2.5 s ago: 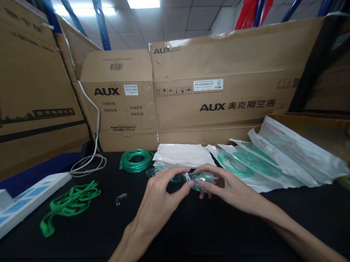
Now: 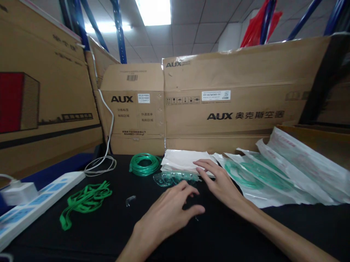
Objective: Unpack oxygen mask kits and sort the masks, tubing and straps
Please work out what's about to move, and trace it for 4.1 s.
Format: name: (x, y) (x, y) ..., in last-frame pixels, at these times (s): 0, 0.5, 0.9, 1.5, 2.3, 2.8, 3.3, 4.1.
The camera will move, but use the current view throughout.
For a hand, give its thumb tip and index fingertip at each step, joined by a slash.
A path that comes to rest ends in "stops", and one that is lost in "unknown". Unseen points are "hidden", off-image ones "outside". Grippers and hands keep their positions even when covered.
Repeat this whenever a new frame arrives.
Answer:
small metal nose clip: (196, 217) (162, 201) (136, 197) (131, 201) stops
white and clear plastic pouch: (244, 178) (244, 178) (244, 178) (244, 178) (244, 178) (249, 176) (244, 162) (197, 144)
coiled green oxygen tubing: (242, 175) (242, 175) (242, 175) (242, 175) (242, 175) (244, 168) (248, 162) (194, 139)
left hand: (201, 205)/(199, 196) (163, 196)/(164, 198) (133, 197)/(135, 196) (136, 195)/(137, 188) (240, 205)/(235, 210) (250, 172)/(248, 179) (230, 148)/(234, 155) (189, 143)/(191, 146)
right hand: (198, 170)/(191, 165) (199, 175)/(190, 172) (199, 176)/(189, 173) (199, 179)/(189, 175) unknown

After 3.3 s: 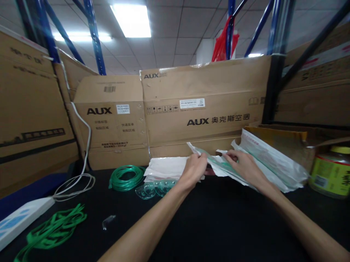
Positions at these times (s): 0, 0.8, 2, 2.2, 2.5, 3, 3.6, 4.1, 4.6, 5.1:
white and clear plastic pouch: (218, 164) (175, 153) (181, 156) (181, 156) (184, 162) (170, 156) (177, 167) (183, 169) (180, 168) (175, 168)
coiled green oxygen tubing: (221, 164) (172, 148) (180, 153) (181, 153) (188, 161) (214, 152) (225, 147) (218, 184) (208, 239) (191, 236)
clear green oxygen mask: hidden (163, 146) (169, 150) (170, 149) (176, 157) (198, 155) (205, 148) (194, 190) outside (162, 251)
green elastic strap: hidden hidden hidden hidden hidden (208, 150) (218, 144) (206, 179) (192, 221) (190, 223)
left hand: (205, 153)/(209, 159) (167, 152)/(171, 155) (186, 170)/(177, 156) (188, 174)/(181, 160) (173, 159)/(177, 159) (155, 158)/(159, 156) (165, 159)/(165, 160) (182, 167)/(179, 165) (187, 157)/(181, 151) outside/(186, 238)
right hand: (225, 155)/(226, 161) (197, 167)/(191, 167) (195, 162)/(197, 160) (195, 160)/(197, 159) (196, 161)/(197, 162) (223, 147)/(224, 150) (234, 143)/(235, 146) unknown

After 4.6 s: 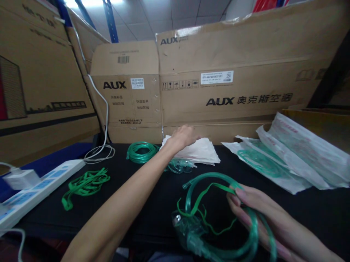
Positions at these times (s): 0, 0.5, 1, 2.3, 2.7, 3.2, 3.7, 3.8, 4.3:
coiled green oxygen tubing: (223, 217) (203, 210) (203, 201) (196, 201) (196, 201) (200, 206) (199, 210) (199, 210) (198, 207)
clear green oxygen mask: (188, 230) (175, 217) (181, 211) (151, 195) (144, 201) (135, 210) stops
green elastic strap: (208, 198) (203, 199) (200, 191) (174, 186) (171, 179) (141, 189) stops
left hand: (203, 138)/(196, 132) (189, 233)/(199, 211) (187, 221)/(198, 207) (152, 205)/(157, 191) (170, 191)/(174, 182) (173, 186)/(184, 179) (182, 190)/(181, 186) (183, 187)/(180, 186) (181, 178)/(182, 175)
right hand: (230, 192)/(228, 206) (215, 194)/(212, 180) (195, 229)/(192, 224) (202, 207)/(200, 210) (206, 217)/(192, 209) (206, 241)/(194, 217) (210, 237)/(196, 221) stops

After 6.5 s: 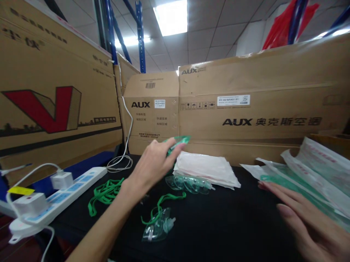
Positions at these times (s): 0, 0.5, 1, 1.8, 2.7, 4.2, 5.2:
coiled green oxygen tubing: (175, 145) (159, 162) stops
clear green oxygen mask: (157, 228) (157, 228) (157, 228) (157, 228) (200, 188) (203, 203) (205, 203)
green elastic strap: (162, 202) (162, 202) (162, 202) (162, 202) (192, 192) (195, 201) (195, 207)
left hand: (182, 148)/(176, 153) (168, 165)/(162, 166) (168, 171)/(164, 168) (157, 147)/(157, 154) (201, 178)/(198, 175) (198, 190)/(199, 196) (199, 200)/(197, 201)
right hand: (274, 211)/(261, 186) (249, 216)/(235, 197) (245, 219)/(232, 203) (241, 221)/(230, 211) (201, 202)/(197, 179) (202, 206)/(207, 213) (207, 197)/(203, 210)

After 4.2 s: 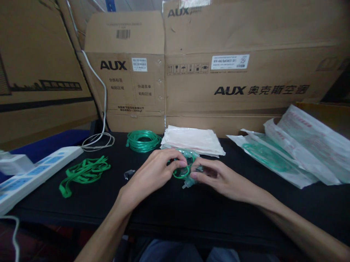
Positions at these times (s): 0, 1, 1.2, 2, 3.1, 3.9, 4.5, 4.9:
clear green oxygen mask: (190, 173) (192, 172) (191, 172) (196, 181) (198, 178) (192, 178) (189, 173) (191, 164)
green elastic strap: (182, 172) (182, 177) (183, 178) (185, 182) (183, 184) (78, 164) (98, 161) (98, 161)
left hand: (185, 161)/(186, 167) (186, 170)/(184, 171) (187, 173)/(184, 175) (191, 172)/(190, 177) (191, 173)/(190, 178) (83, 154)/(86, 155) (163, 154)/(163, 144) (187, 163)/(189, 160)
right hand: (189, 176)/(194, 181) (195, 166)/(189, 179) (193, 167)/(195, 178) (191, 175)/(195, 181) (194, 171)/(199, 174) (191, 171)/(195, 176) (192, 169)/(193, 172) (194, 164)/(190, 156)

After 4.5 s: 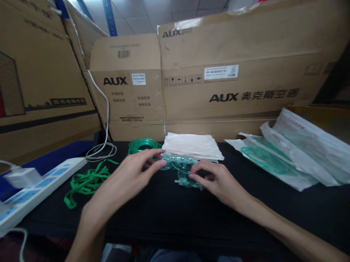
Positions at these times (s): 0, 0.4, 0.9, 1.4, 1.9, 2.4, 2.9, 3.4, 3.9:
clear green oxygen mask: (189, 180) (190, 171) (190, 175) (188, 170) (192, 166) (192, 163) (193, 171) (197, 173) (199, 171)
left hand: (162, 162)/(163, 152) (186, 169)/(188, 167) (188, 172)/(188, 171) (187, 167)/(192, 162) (186, 163)/(189, 153) (191, 162)/(196, 164) (190, 166)/(195, 172) (191, 167)/(193, 171) (193, 167)/(195, 168)
right hand: (190, 176)/(192, 179) (192, 171)/(188, 162) (193, 177)/(182, 163) (191, 177)/(182, 158) (198, 160)/(188, 162) (194, 166)/(190, 155) (193, 168)/(187, 165) (192, 171)/(189, 171) (194, 166)/(186, 163)

